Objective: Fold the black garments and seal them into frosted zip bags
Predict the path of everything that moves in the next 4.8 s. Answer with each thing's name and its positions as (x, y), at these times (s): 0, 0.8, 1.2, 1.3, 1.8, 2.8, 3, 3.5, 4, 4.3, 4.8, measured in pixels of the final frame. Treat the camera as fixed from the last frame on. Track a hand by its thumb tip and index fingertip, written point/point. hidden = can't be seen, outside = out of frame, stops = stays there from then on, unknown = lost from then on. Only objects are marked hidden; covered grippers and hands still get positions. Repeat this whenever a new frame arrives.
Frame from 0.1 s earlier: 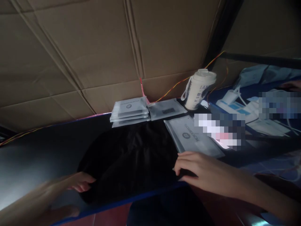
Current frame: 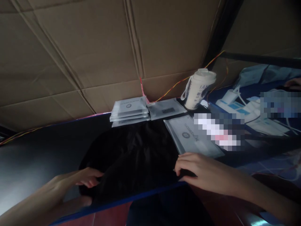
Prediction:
left hand: (94, 181)/(99, 173) (132, 154)/(128, 139) (133, 142)/(130, 130) (133, 142)/(130, 130) (141, 154)/(137, 134) unknown
right hand: (183, 178)/(179, 181) (160, 167)/(155, 142) (150, 141)/(152, 126) (150, 140)/(152, 126) (147, 144)/(148, 127) unknown

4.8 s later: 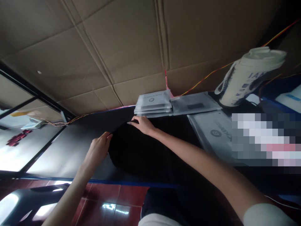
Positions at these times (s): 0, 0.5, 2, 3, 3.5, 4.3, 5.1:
black garment: (151, 152) (151, 153) (154, 154) (154, 146) (151, 140) (155, 139) (152, 140)
left hand: (113, 136)/(113, 140) (114, 146)/(112, 149) (143, 190)/(149, 171) (125, 139)/(125, 144) (111, 136)/(109, 143) (120, 128)/(118, 132) (119, 131)/(116, 139)
right hand: (127, 123)/(130, 122) (127, 124)/(129, 123) (132, 132)/(128, 123) (195, 125)/(193, 126) (187, 118)/(189, 120) (187, 118)/(189, 120) (175, 129)/(176, 121)

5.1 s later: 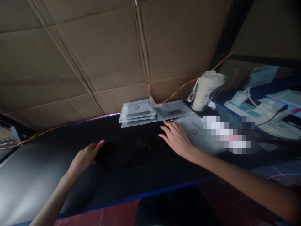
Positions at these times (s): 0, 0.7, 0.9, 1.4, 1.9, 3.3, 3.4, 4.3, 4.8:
black garment: (141, 148) (141, 148) (142, 147) (151, 143) (163, 143) (161, 141) (161, 142) (152, 146) (150, 144)
left hand: (104, 144)/(100, 153) (105, 150)/(102, 154) (104, 149)/(102, 150) (139, 112)/(136, 108) (167, 140)/(166, 136) (165, 146)/(166, 134) (165, 147)/(166, 134) (156, 152)/(155, 139) (139, 125)/(150, 129)
right hand: (162, 134)/(162, 127) (162, 138)/(161, 129) (162, 138)/(161, 129) (164, 131)/(161, 127) (170, 131)/(170, 133) (185, 136)/(188, 139) (186, 141)/(192, 143) (172, 143)/(178, 142) (159, 148)/(158, 139)

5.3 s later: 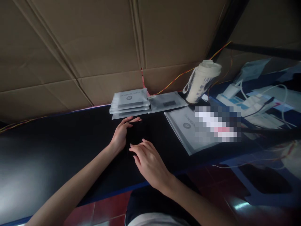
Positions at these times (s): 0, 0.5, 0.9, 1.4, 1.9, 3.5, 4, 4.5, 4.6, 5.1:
black garment: (140, 137) (142, 139) (148, 142) (154, 144) (145, 158) (105, 142) (144, 165) (115, 158) (141, 161) (157, 166)
frosted zip bag with logo: (192, 128) (192, 128) (192, 128) (192, 128) (192, 128) (192, 128) (194, 122) (168, 136) (164, 138) (162, 137)
left hand: (134, 126)/(133, 118) (132, 124)/(138, 116) (141, 146)/(153, 140) (147, 140)/(147, 138) (133, 170)/(149, 148) (117, 152)/(109, 134) (136, 178)/(154, 159) (123, 160)/(111, 147) (140, 166)/(135, 148) (153, 176)/(170, 166)
right hand: (136, 154)/(129, 150) (139, 156)/(132, 147) (143, 196)/(137, 168) (151, 159)/(158, 129) (157, 158)/(147, 155) (147, 141)/(144, 134) (177, 123)/(180, 122) (169, 147)/(159, 147) (162, 150)/(156, 154) (154, 137)/(147, 140)

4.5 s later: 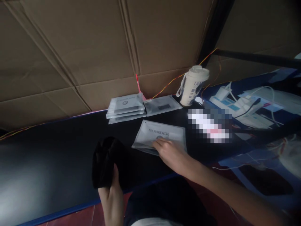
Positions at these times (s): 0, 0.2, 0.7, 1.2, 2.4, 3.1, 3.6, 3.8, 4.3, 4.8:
black garment: (109, 162) (134, 164) (151, 169) (152, 167) hidden hidden hidden hidden hidden hidden
frosted zip bag with logo: (161, 139) (157, 141) (153, 140) (152, 139) (164, 144) (165, 145) (169, 146) (169, 146) (167, 140) (170, 131)
left hand: (116, 164)/(106, 151) (134, 169)/(128, 151) (147, 179)/(163, 168) (139, 178)/(156, 158) (156, 142)/(159, 149) (142, 125)/(144, 130) (148, 128)/(146, 130) (146, 126)/(145, 130) (146, 126)/(144, 133) (160, 147)/(153, 156)
right hand: (162, 149)/(154, 150) (155, 153)/(150, 157) (147, 141)/(140, 143) (176, 153)/(161, 143) (153, 146)/(147, 147) (140, 137)/(145, 136) (143, 122)/(143, 124) (144, 123)/(145, 127) (146, 118)/(146, 122) (155, 109)/(155, 114)

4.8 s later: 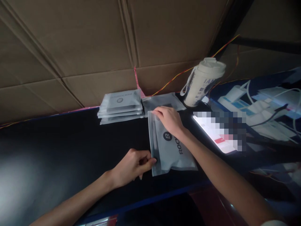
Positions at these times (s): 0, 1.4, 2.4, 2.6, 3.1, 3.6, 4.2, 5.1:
frosted zip bag with logo: (171, 143) (171, 159) (175, 200) (131, 85) (123, 95) stops
frosted zip bag with dark contents: (163, 103) (163, 103) (163, 103) (163, 103) (162, 103) (162, 104) (167, 105) (179, 134)
left hand: (157, 160)/(148, 171) (177, 177)/(180, 147) (143, 219)/(160, 194) (110, 100)/(116, 80) (125, 109)/(123, 97) (122, 108)/(121, 98) (164, 127)/(166, 118) (165, 146)/(166, 145)
right hand: (154, 110)/(154, 116) (159, 107)/(158, 110) (169, 101)/(167, 104) (169, 101)/(167, 104) (168, 106)/(168, 105) (164, 110)/(169, 105) (165, 113)/(170, 107) (181, 161)/(182, 143)

